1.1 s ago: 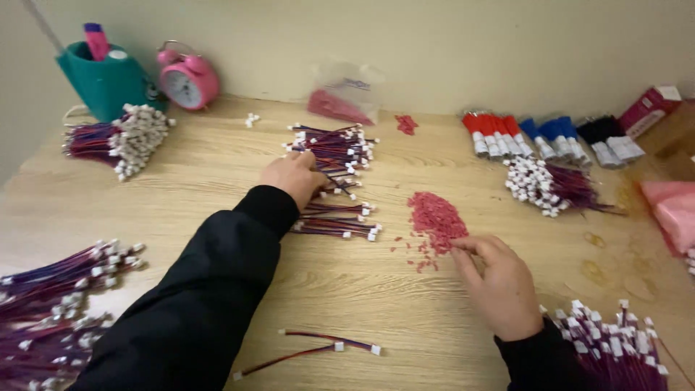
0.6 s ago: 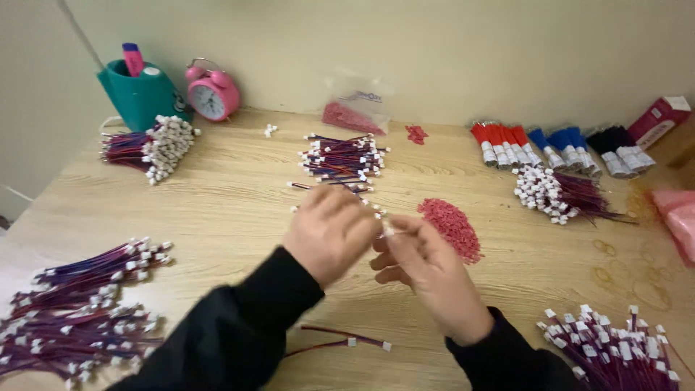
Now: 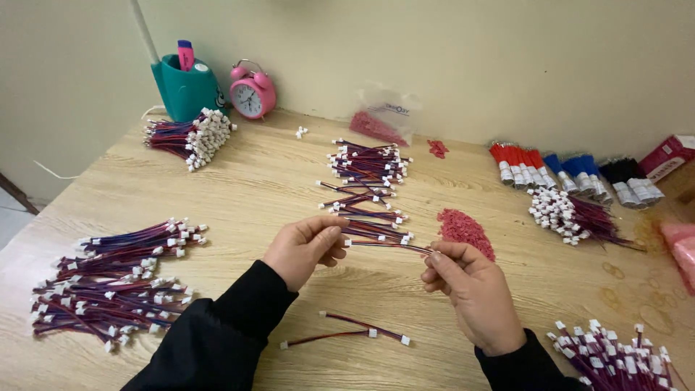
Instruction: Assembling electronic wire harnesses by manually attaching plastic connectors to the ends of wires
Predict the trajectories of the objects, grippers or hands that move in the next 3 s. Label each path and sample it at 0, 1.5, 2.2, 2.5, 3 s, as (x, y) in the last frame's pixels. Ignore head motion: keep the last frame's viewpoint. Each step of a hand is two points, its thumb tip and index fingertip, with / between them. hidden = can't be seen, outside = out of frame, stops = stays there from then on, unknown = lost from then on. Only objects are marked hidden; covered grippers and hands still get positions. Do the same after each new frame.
short red and blue wire harness with white connectors: (389, 244) (369, 269) stops
left hand: (336, 231)/(346, 227) (338, 255)/(341, 249) (340, 256)/(343, 251) stops
right hand: (433, 258)/(431, 251) (422, 254)/(424, 253) (406, 260)/(402, 254) (402, 261)/(406, 260) (402, 260)/(408, 261)

